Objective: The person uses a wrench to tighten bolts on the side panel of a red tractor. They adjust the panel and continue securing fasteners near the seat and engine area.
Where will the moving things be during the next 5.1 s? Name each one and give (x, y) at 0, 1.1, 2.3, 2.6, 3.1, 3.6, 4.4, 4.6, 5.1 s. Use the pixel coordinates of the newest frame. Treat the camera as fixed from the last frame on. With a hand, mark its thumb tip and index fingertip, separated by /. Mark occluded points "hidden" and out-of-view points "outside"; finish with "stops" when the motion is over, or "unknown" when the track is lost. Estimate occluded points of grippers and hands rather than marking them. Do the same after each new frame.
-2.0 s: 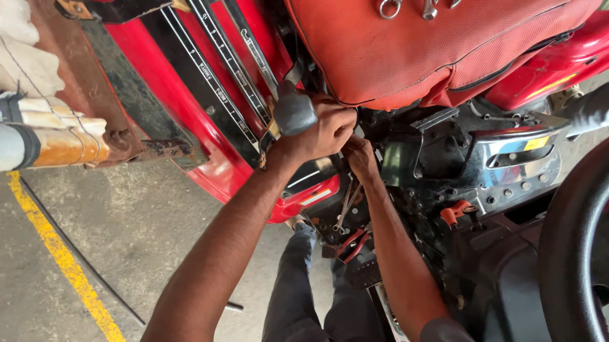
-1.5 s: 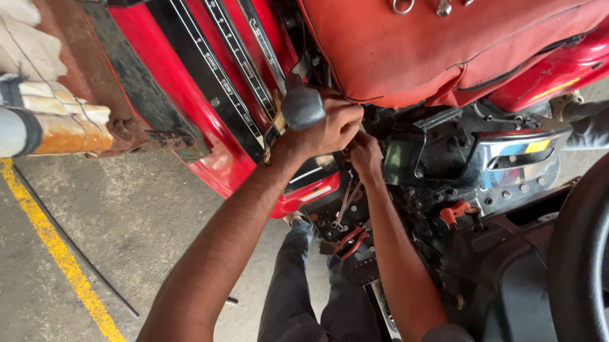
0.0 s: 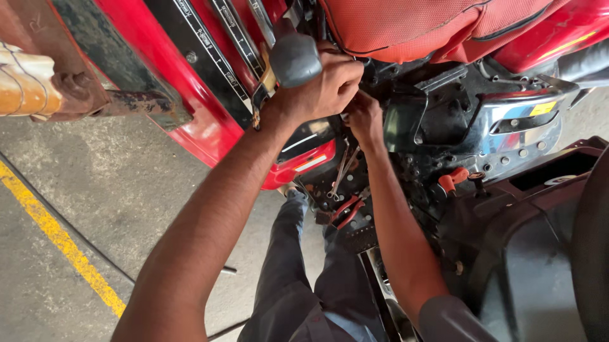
right hand: (345, 101)/(337, 92) (346, 98)/(341, 98) (340, 105)/(334, 92) (333, 100)/(328, 91) (335, 97)/(333, 91) (334, 99)/(331, 94) (333, 103)/(333, 94) (334, 104)/(330, 96) (332, 109)/(327, 99)

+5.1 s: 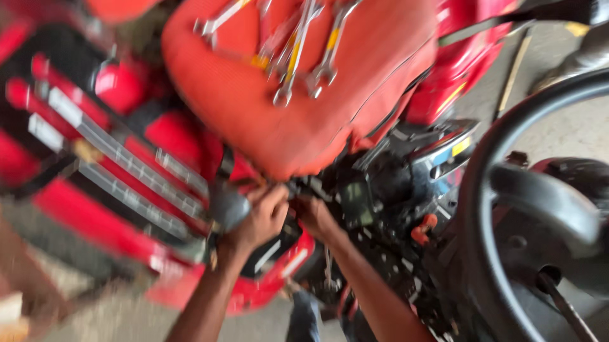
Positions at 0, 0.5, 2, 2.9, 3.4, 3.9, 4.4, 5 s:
left hand: (282, 197)/(279, 203) (280, 199)/(284, 198) (285, 189)/(284, 194) stops
right hand: (293, 209)/(286, 203) (289, 206)/(288, 203) (292, 200)/(284, 195) (298, 213)/(310, 192) (306, 218)/(318, 199) (308, 206)/(309, 219) (296, 197)/(297, 210) (301, 197)/(300, 211)

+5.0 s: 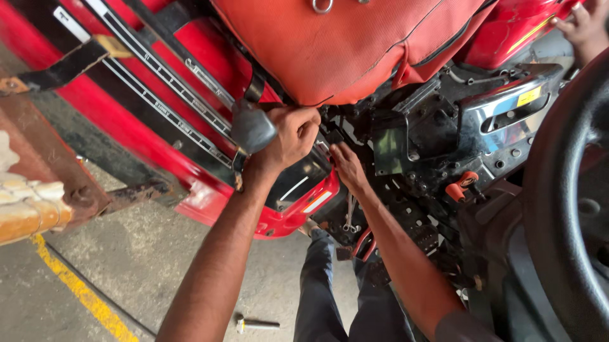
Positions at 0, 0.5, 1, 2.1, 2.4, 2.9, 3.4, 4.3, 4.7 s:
ring wrench with yellow band: (326, 150) (329, 154) (353, 159) (320, 197) (322, 195) (320, 198) (325, 199) (295, 196) (242, 111)
left hand: (315, 117)/(313, 123) (316, 117)/(312, 125) (316, 117)/(314, 125) (264, 208)/(264, 200) (262, 206)/(262, 201) (261, 209)/(261, 203) (242, 216)/(245, 210) (200, 132)/(198, 131) (194, 170)/(186, 155)
right hand: (330, 136)/(328, 151) (337, 130)/(336, 147) (356, 146)/(348, 148) (299, 209)/(321, 192) (300, 205)/(327, 186) (303, 204)/(326, 188) (319, 201)/(323, 198) (296, 197)/(297, 199) (220, 119)/(217, 108)

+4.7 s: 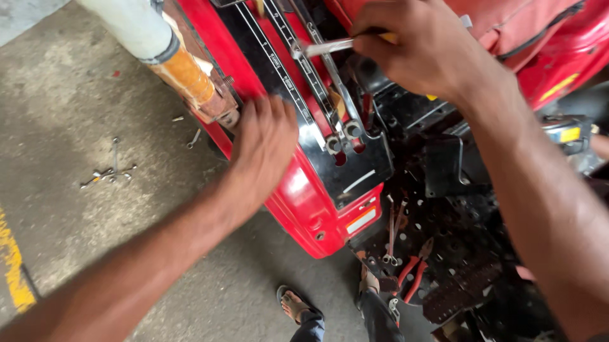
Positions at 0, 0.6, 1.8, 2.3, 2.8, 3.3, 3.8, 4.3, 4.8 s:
ring wrench with yellow band: (381, 38) (303, 40) (330, 65) (283, 37) (334, 67) (311, 37) (332, 65) (271, 34) (324, 49)
left hand: (277, 134)/(274, 118) (289, 154)/(284, 125) (290, 126)/(276, 106) (324, 133)/(323, 135) (333, 138)/(329, 139) (338, 136)/(332, 135) (340, 136)/(332, 133) stops
right hand: (357, 45)/(354, 38) (300, 54)/(295, 57) (297, 85)/(294, 90) (288, 75)/(287, 85) (296, 90)/(301, 87) (280, 101)/(287, 94) (277, 91)/(285, 87) (290, 99)/(283, 90) (283, 97)/(292, 88)

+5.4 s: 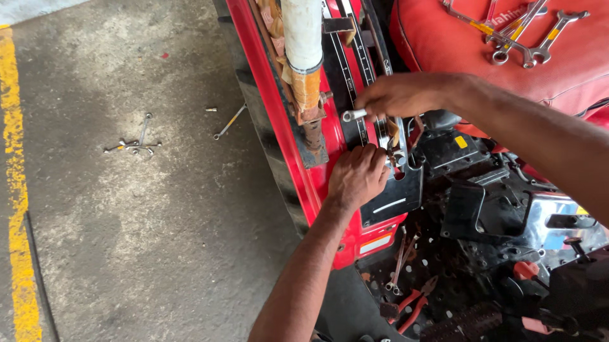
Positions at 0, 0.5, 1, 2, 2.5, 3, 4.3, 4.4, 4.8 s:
ring wrench with yellow band: (400, 105) (359, 59) (395, 73) (375, 57) (395, 83) (400, 103) (356, 53) (358, 53) (399, 97)
right hand: (362, 111)/(362, 116) (358, 94)/(348, 103) (364, 99)/(357, 101) (368, 102)/(361, 106) (362, 104)/(354, 102) (365, 109)/(367, 111) (368, 102)/(348, 102) (367, 101)/(348, 103) (364, 107)/(356, 107)

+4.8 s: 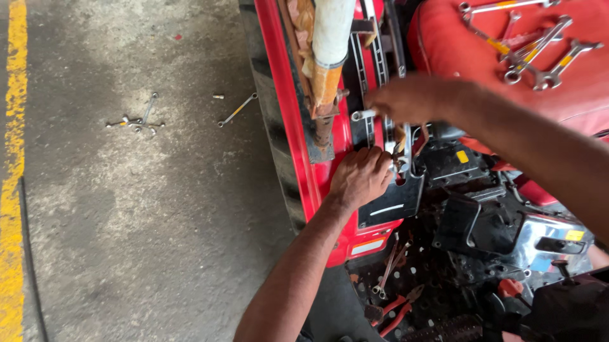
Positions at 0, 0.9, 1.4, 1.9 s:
ring wrench with yellow band: (409, 105) (372, 54) (406, 101) (386, 60)

